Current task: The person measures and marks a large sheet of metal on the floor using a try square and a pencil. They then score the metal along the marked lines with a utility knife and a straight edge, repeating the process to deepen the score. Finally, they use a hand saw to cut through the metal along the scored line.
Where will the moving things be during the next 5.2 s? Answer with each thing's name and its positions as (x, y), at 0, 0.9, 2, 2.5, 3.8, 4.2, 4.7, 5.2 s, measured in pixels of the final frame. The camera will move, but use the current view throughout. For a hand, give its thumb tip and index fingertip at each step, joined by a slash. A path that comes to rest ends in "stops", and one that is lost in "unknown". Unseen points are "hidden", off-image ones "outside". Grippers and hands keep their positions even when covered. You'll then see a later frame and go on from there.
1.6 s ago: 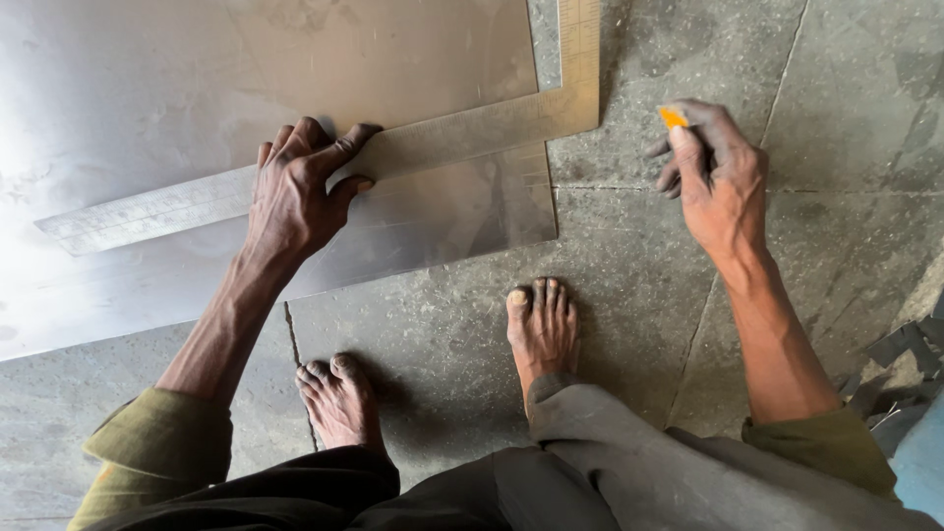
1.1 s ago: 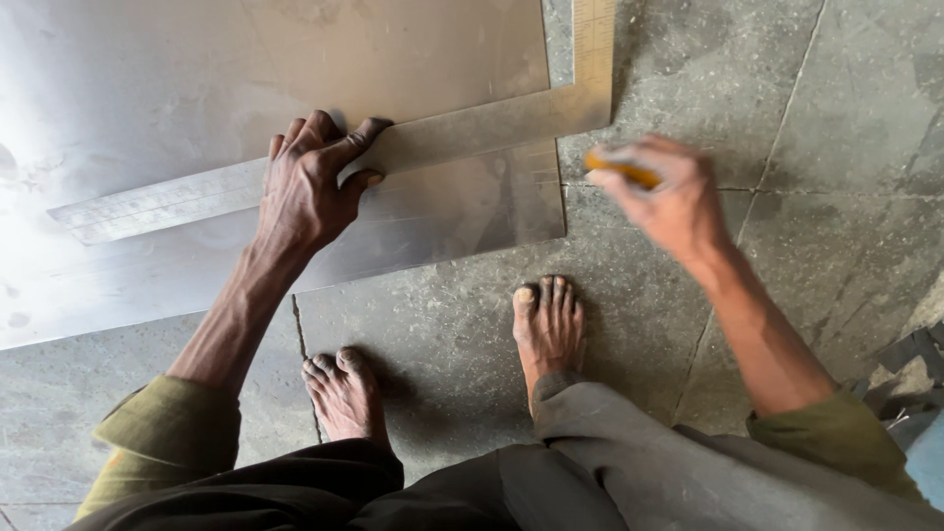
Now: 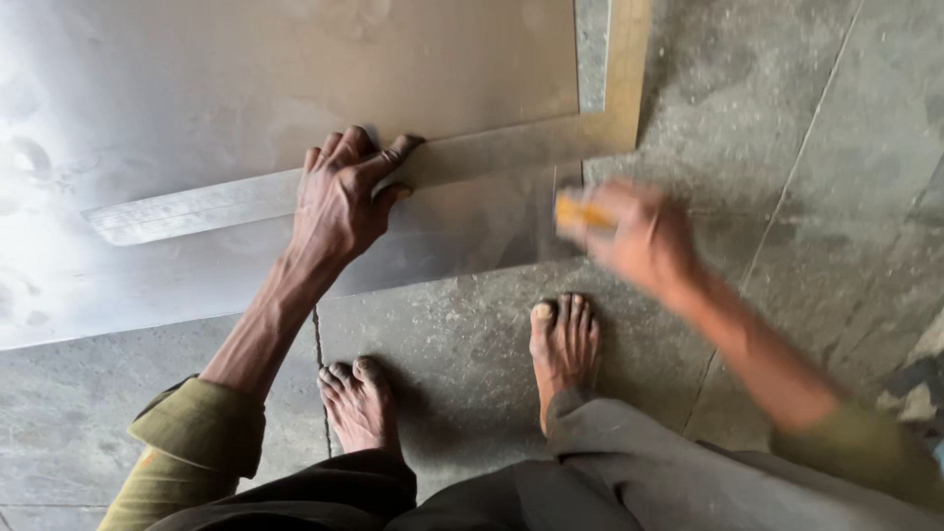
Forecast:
L-shaped steel try square: (460, 158) (459, 155) (395, 168) (397, 169) (393, 169) stops
small yellow scribing knife: (584, 214) (670, 71) (564, 83) (567, 89) (605, 77) (590, 84) (413, 213) (404, 257)
left hand: (408, 192)/(416, 137) (405, 195)/(412, 143) (336, 206)/(339, 152) (339, 207)/(341, 155) (158, 231)/(134, 198) (160, 224)/(131, 199) (158, 226)/(137, 194) (152, 217)/(141, 188)
right hand: (556, 238)/(563, 209) (627, 118)/(649, 65) (560, 124)/(569, 77) (559, 131)/(568, 69) (588, 120)/(609, 73) (565, 119)/(599, 60) (401, 223)/(404, 202) (404, 270)/(416, 271)

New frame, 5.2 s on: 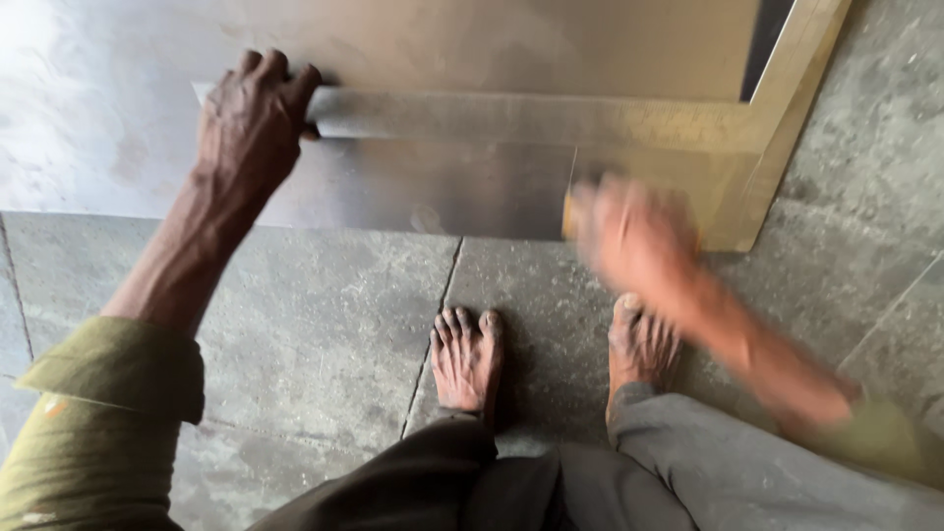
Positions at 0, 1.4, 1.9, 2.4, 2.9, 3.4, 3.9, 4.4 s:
L-shaped steel try square: (568, 118) (567, 122) (569, 119) (566, 119) (570, 118) (564, 113) (563, 160) outside
small yellow scribing knife: (575, 214) (581, 169) (555, 243) (601, 165) (799, 183) (750, 217) (716, 240) outside
left hand: (315, 115)/(315, 81) (307, 110)/(305, 85) (315, 122)/(318, 84) (315, 118)/(304, 86) (321, 118)/(310, 86) (343, 158)/(307, 72) (343, 183)/(317, 127) outside
right hand: (573, 227)/(584, 231) (572, 181)/(579, 157) (545, 232)/(559, 224) (591, 175)/(599, 159) (739, 200)/(767, 184) (772, 183)/(779, 169) (698, 251)/(715, 246) outside

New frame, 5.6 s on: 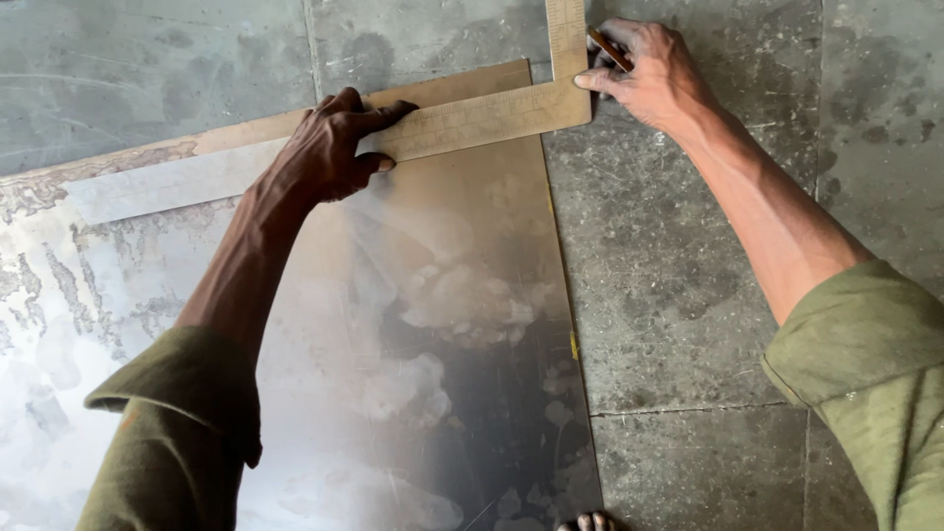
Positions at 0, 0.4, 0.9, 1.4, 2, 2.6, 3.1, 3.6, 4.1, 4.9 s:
L-shaped steel try square: (435, 130) (430, 129) (433, 128) (437, 127) (435, 130) (430, 127) (427, 130) (368, 143) (364, 147) (350, 149)
small yellow scribing knife: (611, 50) (647, 61) (646, 148) (552, 153) (545, 148) (549, 146) (570, 154) (523, 44) (519, 52) (524, 63)
left hand: (392, 168)/(410, 105) (393, 164)/(411, 104) (391, 165)/(411, 104) (389, 165)/(409, 105) (393, 157)/(408, 96) (391, 164)/(410, 100) (394, 160)/(406, 100) (331, 183)/(336, 127) (326, 184)/(336, 127) (188, 214)/(173, 174)
right hand: (583, 82)/(600, 56) (615, 82)/(644, 39) (619, 156)/(623, 139) (538, 170)/(547, 147) (524, 149)/(535, 134) (541, 160)/(546, 139) (554, 156)/(568, 127) (513, 94)/(528, 70) (511, 98)/(528, 69) (520, 112)/(535, 60)

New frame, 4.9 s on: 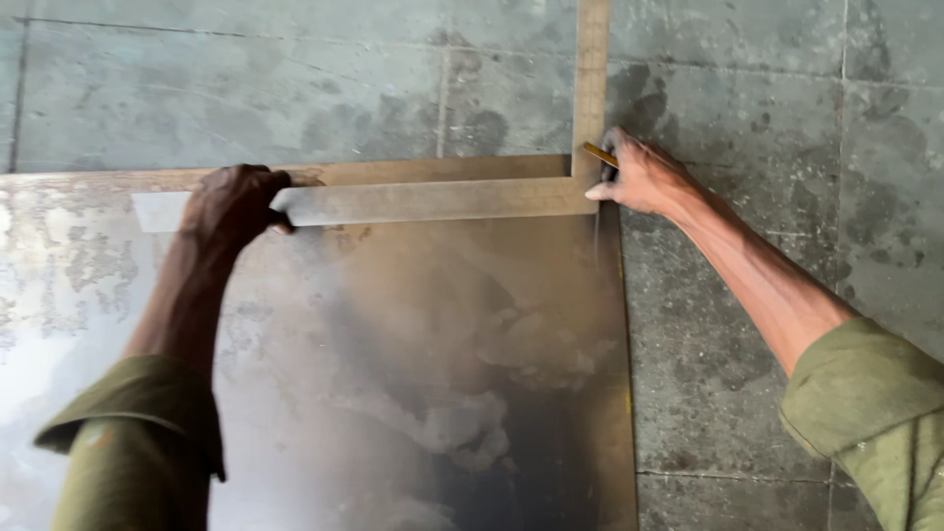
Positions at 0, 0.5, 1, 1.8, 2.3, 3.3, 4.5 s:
L-shaped steel try square: (443, 199) (464, 201) (458, 202) (460, 201) (454, 201) (455, 198) (453, 189)
small yellow scribing knife: (600, 155) (468, 238) (475, 234) (477, 234) (474, 230) (453, 234) (429, 237)
left hand: (284, 231)/(280, 194) (301, 228)/(300, 192) (298, 229)/(296, 192) (298, 229)/(296, 192) (297, 225)/(295, 188) (296, 224)/(294, 190) (302, 216)/(292, 184)
right hand: (591, 193)/(608, 154) (456, 251)/(457, 230) (461, 242)/(473, 228) (468, 243)/(467, 226) (460, 240)/(466, 224) (443, 247)/(444, 228) (431, 263)/(440, 253)

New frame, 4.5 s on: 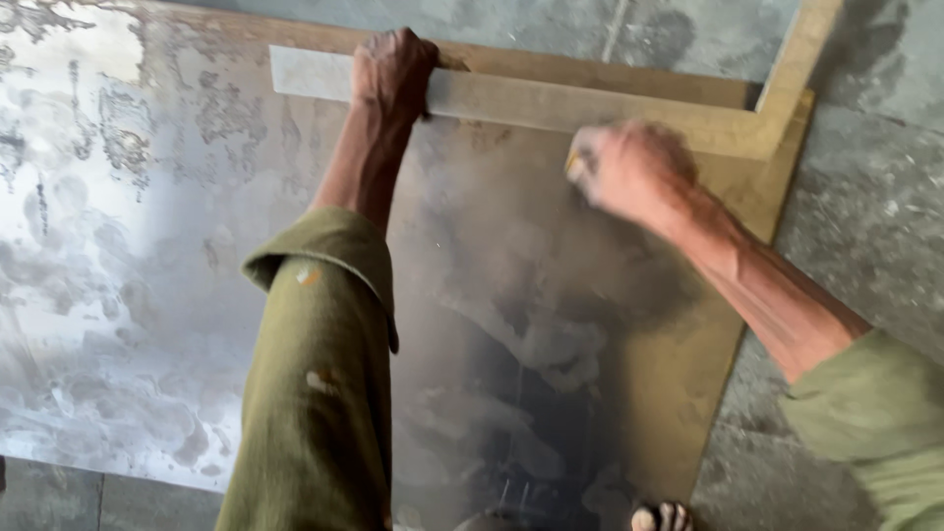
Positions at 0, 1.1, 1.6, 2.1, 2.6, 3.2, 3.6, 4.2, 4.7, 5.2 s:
L-shaped steel try square: (590, 111) (685, 311) (693, 346) (677, 294) (659, 289) (678, 271) (695, 310) (688, 307) (648, 266) (668, 279)
small yellow scribing knife: (575, 162) outside outside outside outside outside outside outside outside outside
left hand: (424, 114)/(421, 76) (625, 399)/(630, 388) (733, 290)/(732, 225) (716, 235)/(718, 181) (705, 243)/(708, 185) (716, 228)/(746, 178) (736, 255)/(743, 183) (733, 243)/(742, 174) (680, 215)/(690, 160) (693, 243)/(705, 182)
right hand: (572, 191)/(581, 182) outside outside outside outside outside outside outside outside outside

